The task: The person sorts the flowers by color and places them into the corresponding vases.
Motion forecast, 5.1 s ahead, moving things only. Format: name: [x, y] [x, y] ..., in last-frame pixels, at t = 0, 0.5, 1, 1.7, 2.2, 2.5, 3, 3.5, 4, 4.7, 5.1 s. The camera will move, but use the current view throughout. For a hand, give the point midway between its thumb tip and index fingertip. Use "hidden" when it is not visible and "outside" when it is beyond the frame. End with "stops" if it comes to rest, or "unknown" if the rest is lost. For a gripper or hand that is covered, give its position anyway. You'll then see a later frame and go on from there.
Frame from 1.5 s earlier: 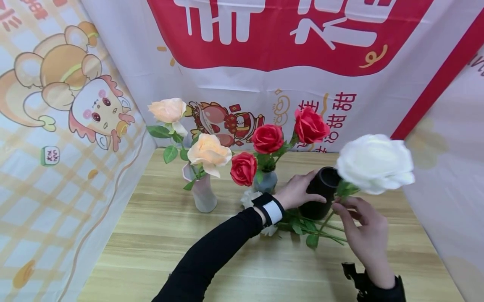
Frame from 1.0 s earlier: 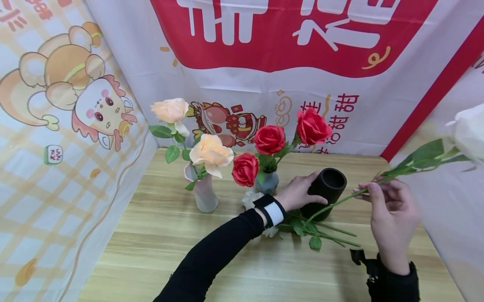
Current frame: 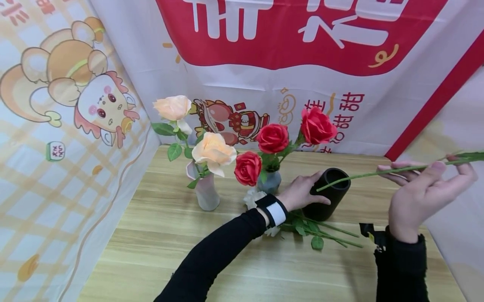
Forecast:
white rose: [423, 167] [426, 157] [421, 161] [425, 152] [427, 144] [412, 126] [368, 139] [329, 148] stops
right hand: [435, 158] [421, 153] [451, 154] [425, 149] [404, 150] [373, 153] [346, 169] [347, 184] [313, 225] [299, 216] [299, 216]

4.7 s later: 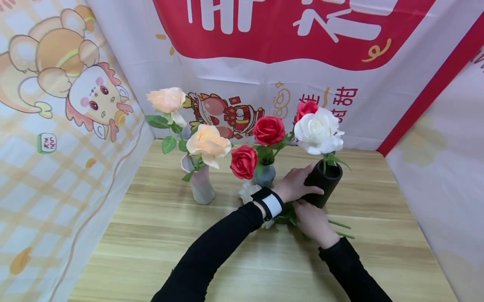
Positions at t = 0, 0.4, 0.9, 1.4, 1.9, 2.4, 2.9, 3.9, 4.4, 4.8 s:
white rose: [290, 213] [288, 212] [289, 212] [294, 213] [299, 210] [308, 211] [318, 213] [324, 195] [364, 160] [405, 145]
right hand: [293, 209] [293, 209] [297, 213] [302, 215] [311, 216] [324, 213] [338, 211] [341, 197] [350, 185] [359, 178]

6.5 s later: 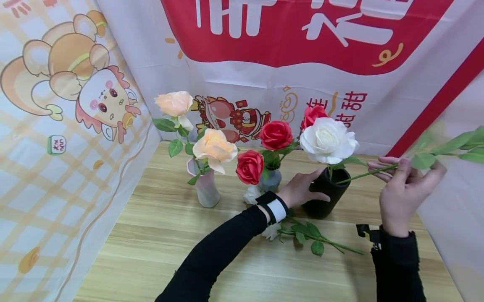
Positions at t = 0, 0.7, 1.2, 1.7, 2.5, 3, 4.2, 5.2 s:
white rose: [435, 152] [411, 129] [388, 147] [370, 148] [363, 145] stops
white rose: [299, 233] [299, 233] [299, 233] [299, 233] [299, 233] [299, 233] [300, 232] [315, 227]
right hand: [411, 154] [358, 164] [345, 172] [350, 171] [335, 202] [313, 217] [308, 239] [330, 220]

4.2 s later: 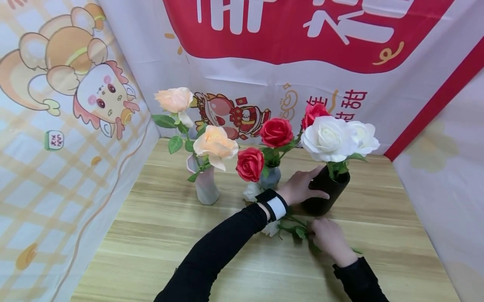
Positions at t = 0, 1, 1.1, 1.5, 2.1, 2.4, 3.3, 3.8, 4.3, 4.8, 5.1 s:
white rose: [299, 230] [314, 224] [317, 222] [337, 208] [385, 191] [416, 166] [445, 163] [427, 144] [401, 132] [389, 125] [366, 123]
right hand: [307, 236] [329, 217] [330, 213] [344, 210] [356, 193] [370, 185] [414, 161] [381, 155] [361, 159] [355, 160] [351, 165]

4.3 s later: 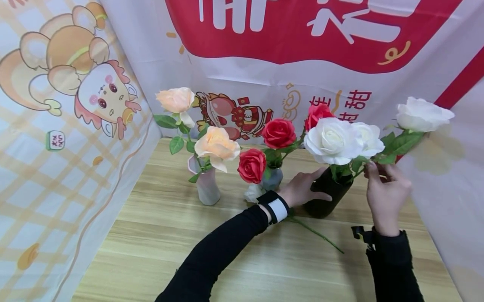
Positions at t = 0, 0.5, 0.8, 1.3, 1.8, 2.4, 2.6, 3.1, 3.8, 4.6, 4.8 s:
white rose: [407, 134] [395, 126] [370, 124] [377, 126] stops
white rose: [253, 194] [253, 194] [253, 194] [253, 194] [253, 194] [253, 194] [253, 194] [253, 194] [255, 195] [281, 220] [284, 221]
right hand: [365, 161] [359, 162] [355, 167] [357, 183] [336, 205] [305, 218] [297, 220] [293, 220] [293, 223] stops

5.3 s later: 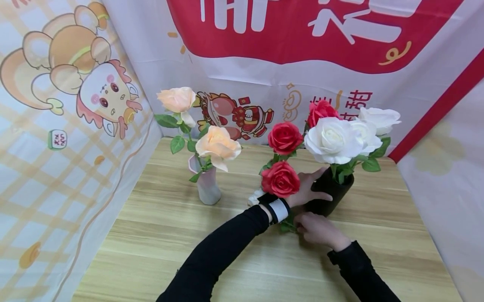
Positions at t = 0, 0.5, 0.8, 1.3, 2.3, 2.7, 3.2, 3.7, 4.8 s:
white rose: [286, 224] [287, 226] [286, 229] [282, 238] [290, 240] [301, 250] [314, 229] [357, 205] [457, 168]
right hand: [295, 229] [299, 231] [299, 233] [303, 237] [322, 237] [326, 240] [327, 229] [342, 214] [411, 177]

